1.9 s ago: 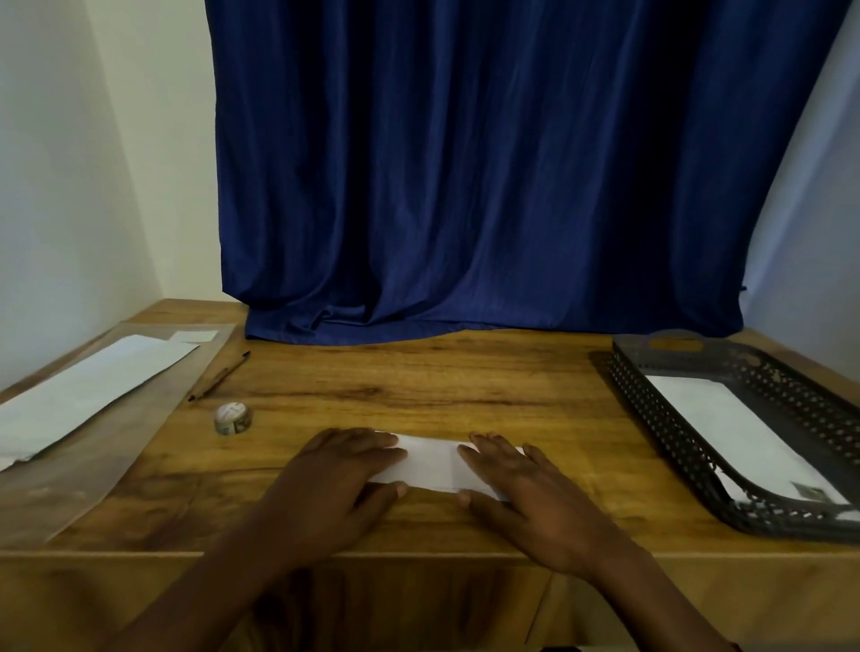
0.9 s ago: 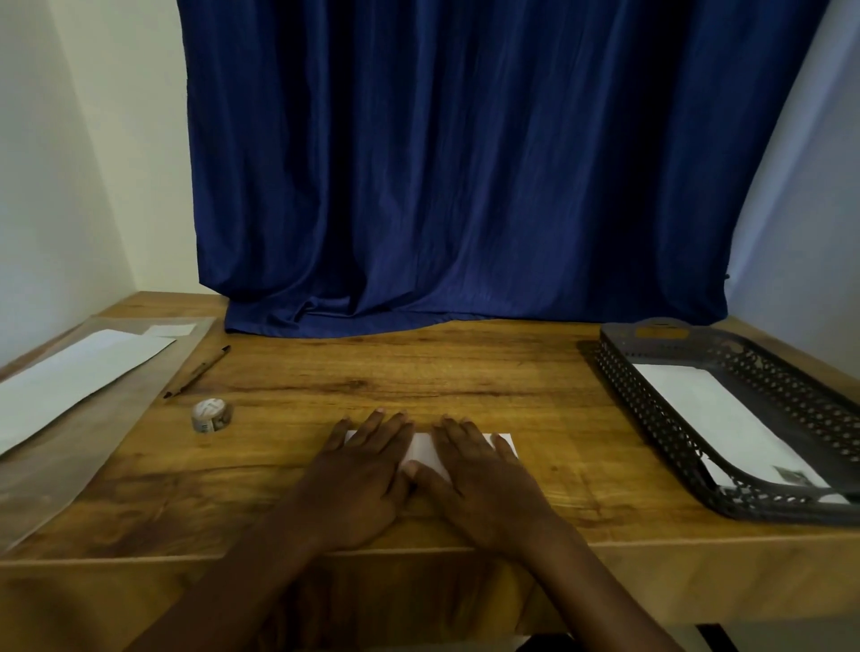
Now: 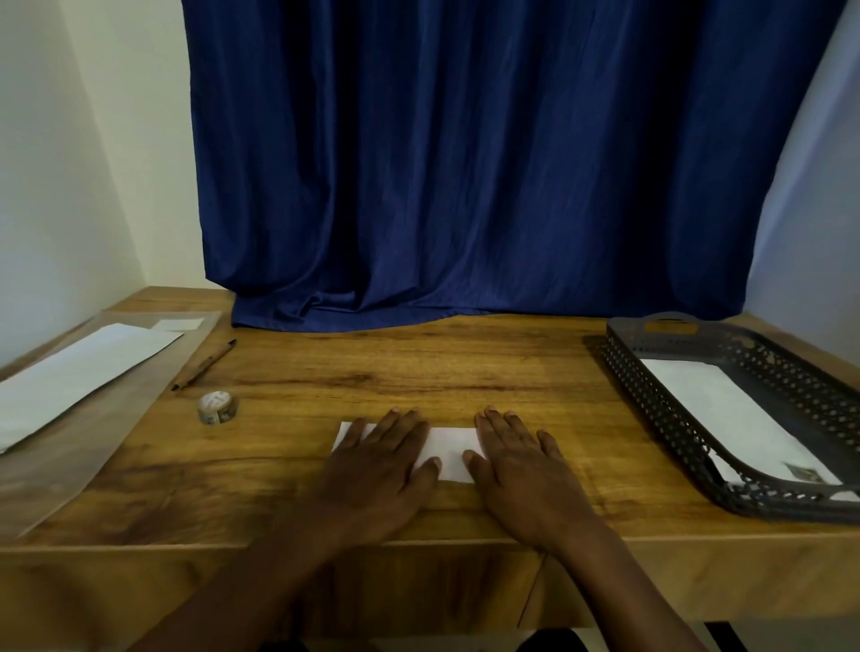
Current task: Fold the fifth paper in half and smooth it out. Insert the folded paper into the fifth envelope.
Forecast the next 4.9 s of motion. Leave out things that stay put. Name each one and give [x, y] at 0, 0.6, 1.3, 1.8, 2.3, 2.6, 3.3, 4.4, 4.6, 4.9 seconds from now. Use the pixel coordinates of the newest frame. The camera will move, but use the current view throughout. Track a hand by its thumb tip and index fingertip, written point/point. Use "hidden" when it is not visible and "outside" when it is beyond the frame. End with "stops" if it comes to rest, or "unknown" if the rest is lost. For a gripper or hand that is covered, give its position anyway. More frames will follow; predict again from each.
folded white paper: [441, 452] [418, 452] [432, 479] [441, 487] [447, 489] [444, 438] [432, 451] stops
white envelope: [73, 376] [73, 376] [73, 376] [73, 376] [73, 376] [73, 376] [73, 376] [57, 249] [159, 209] [320, 254]
left hand: [433, 460]/[429, 414] [374, 456]/[354, 403] [375, 461]/[352, 402] [375, 462]/[354, 404] [376, 463]/[351, 403] [370, 443]/[336, 390] [145, 357]/[138, 326] outside [54, 201]/[91, 222] [274, 292]/[286, 290]
right hand: [468, 451]/[481, 407] [466, 450]/[475, 410] [402, 476]/[425, 445] [401, 476]/[428, 445] [398, 481]/[423, 431] [411, 398]/[421, 413] [421, 406]/[431, 398] [418, 410]/[430, 394] [416, 409]/[442, 365] [422, 410]/[409, 402]

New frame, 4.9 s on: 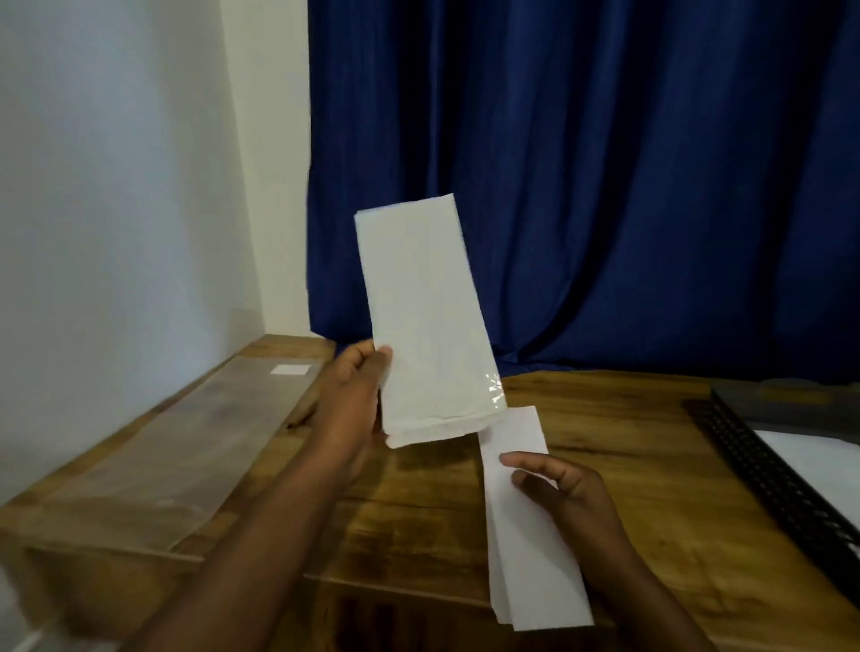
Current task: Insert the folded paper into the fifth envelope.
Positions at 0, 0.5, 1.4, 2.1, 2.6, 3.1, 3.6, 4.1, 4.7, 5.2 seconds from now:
folded white paper: [524, 516] [616, 551] [614, 557] [603, 550] [703, 512] [691, 543] [687, 522] [633, 487] [618, 479] [608, 460]
white envelope: [425, 317] [541, 451] [509, 425] [502, 423] [480, 414] [486, 412] [488, 409] [484, 418] [495, 419] [494, 417]
left hand: [385, 350]/[394, 348] [558, 501]/[545, 528] [585, 540]/[615, 418] [579, 523]/[614, 415] [566, 486]/[577, 379] [576, 501]/[591, 391] [574, 499]/[594, 394] [571, 493]/[590, 393] [578, 500]/[598, 401] [582, 498]/[594, 395]
right hand: [513, 469]/[501, 460] [612, 459]/[595, 470] [586, 482]/[582, 487] [583, 457]/[585, 477] [686, 492]/[688, 455] [642, 503]/[665, 514] [635, 482]/[654, 466] [612, 464]/[645, 461] [654, 478]/[661, 501] [605, 461]/[598, 472]

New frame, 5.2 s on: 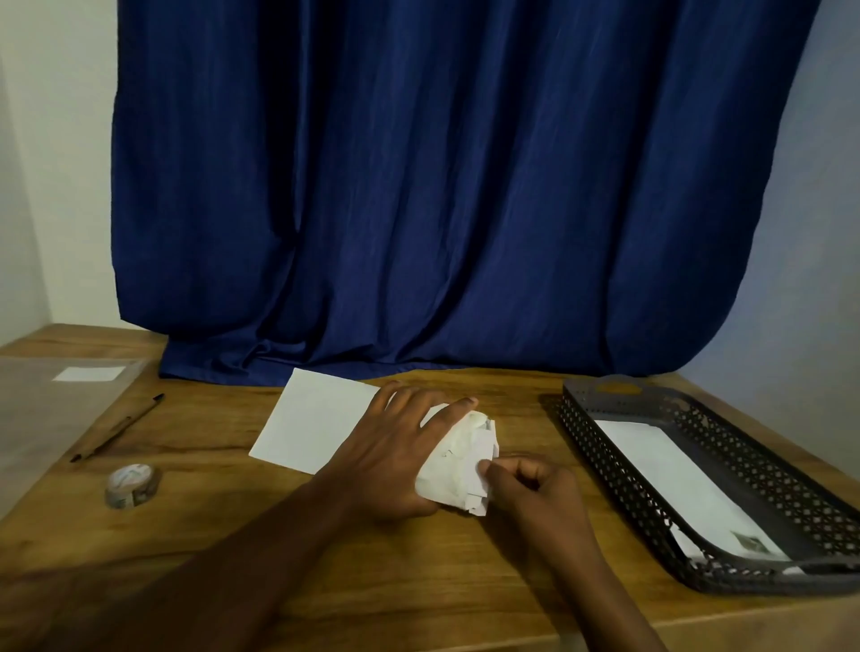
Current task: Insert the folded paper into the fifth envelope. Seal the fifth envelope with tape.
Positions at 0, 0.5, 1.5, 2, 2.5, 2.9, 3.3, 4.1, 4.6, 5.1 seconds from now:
white envelope: [365, 433] [368, 436] [346, 463] [346, 464] [350, 464] [366, 492] [369, 557] [375, 497] [383, 520] [374, 521]
left hand: [455, 506]/[469, 398] [457, 514]/[477, 404] [439, 489]/[446, 445] [449, 515]/[449, 449] [451, 509]/[440, 437] [389, 560]/[379, 468] outside/[304, 560] [251, 483]/[232, 416] [312, 514]/[300, 431] [324, 549]/[328, 472]
right hand: [478, 465]/[471, 478] [459, 477]/[441, 471] [469, 505]/[451, 469] [463, 506]/[452, 458] [462, 509]/[453, 461] [447, 612]/[438, 514] outside/[465, 612] [510, 460]/[504, 447] [473, 473]/[481, 453] [440, 492]/[449, 451]

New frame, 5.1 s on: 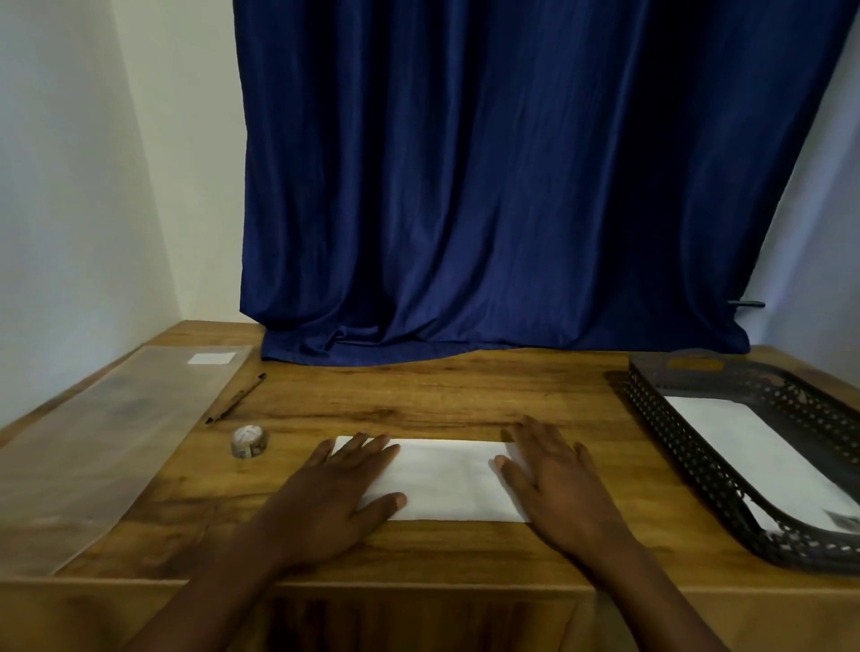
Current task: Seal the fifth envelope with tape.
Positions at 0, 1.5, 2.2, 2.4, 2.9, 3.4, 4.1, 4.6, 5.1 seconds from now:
small patterned tape roll: [249, 441] [442, 459] [442, 458] [443, 454] [442, 456] [446, 460] stops
left hand: [399, 498]/[400, 437] [446, 480]/[443, 425] [434, 479]/[444, 431] [440, 473]/[442, 433] [441, 470]/[442, 442] [433, 473]/[442, 442] [433, 474]/[445, 442] [433, 477]/[447, 447] [436, 470]/[446, 445]
right hand: [500, 457]/[510, 422] [458, 449]/[450, 428] [459, 471]/[460, 468] [453, 476]/[461, 452] [461, 470]/[457, 456] [451, 477]/[456, 443] [461, 474]/[457, 446] [451, 479]/[453, 447] [455, 477]/[454, 451]

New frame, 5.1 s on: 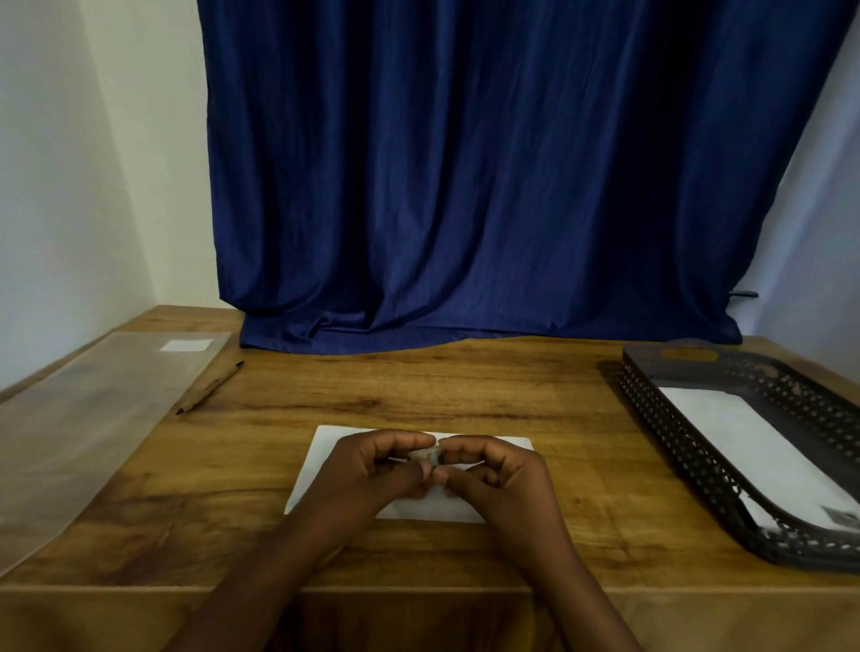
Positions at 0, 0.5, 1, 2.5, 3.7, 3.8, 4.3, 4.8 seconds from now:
left hand: [420, 464]/[430, 439] [417, 468]/[430, 435] [410, 450]/[429, 434] [429, 486]/[429, 437] [435, 481]/[429, 412] [436, 478]/[429, 418] [426, 459]/[420, 424] [435, 474]/[425, 429]
right hand: [439, 473]/[439, 445] [444, 478]/[439, 437] [440, 473]/[439, 438] [455, 466]/[451, 462] [430, 481]/[438, 418] [430, 485]/[440, 426] [445, 463]/[447, 440] [453, 465]/[451, 462]

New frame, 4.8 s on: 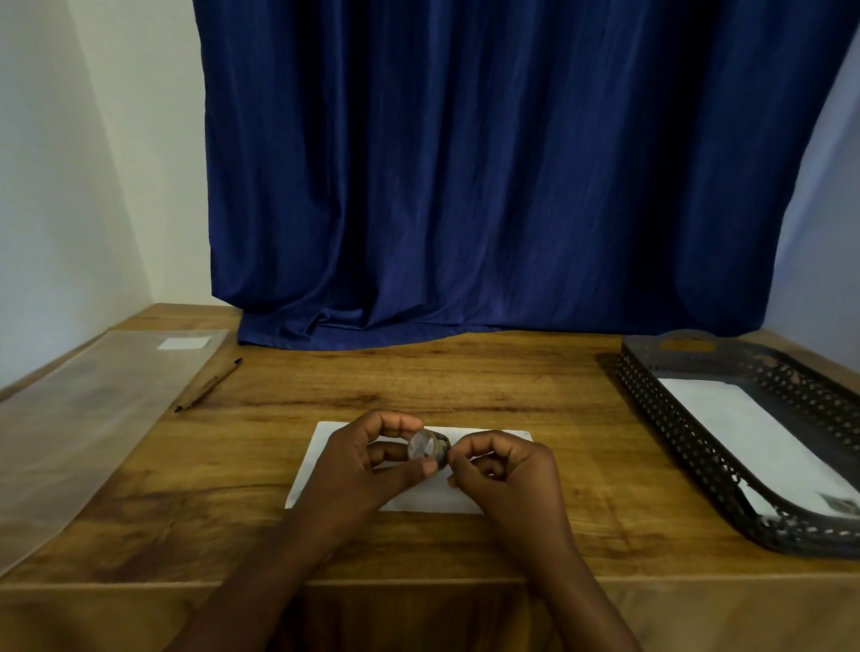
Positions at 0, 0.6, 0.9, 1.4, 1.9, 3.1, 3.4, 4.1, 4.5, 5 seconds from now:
small patterned tape roll: [429, 448] [425, 445] [426, 446] [420, 439] [411, 437] [244, 428] stops
small stamp-like piece of tape: hidden hidden hidden [441, 443] [452, 438] [451, 441] [528, 389] [489, 439] stops
left hand: [434, 467]/[423, 423] [429, 453]/[417, 426] [439, 477]/[433, 417] [430, 465]/[424, 429] [424, 459]/[414, 426] [358, 433]/[349, 389] [475, 455]/[471, 420] [484, 471]/[479, 427] [481, 470]/[485, 429] [479, 469]/[484, 433]
right hand: [451, 458]/[449, 455] [441, 459]/[446, 431] [451, 452]/[448, 448] [452, 445]/[450, 445] [461, 437]/[458, 438] [452, 437]/[454, 436] [526, 395]/[520, 393] [487, 437]/[490, 436] [487, 438]/[488, 441] [489, 432]/[496, 419]

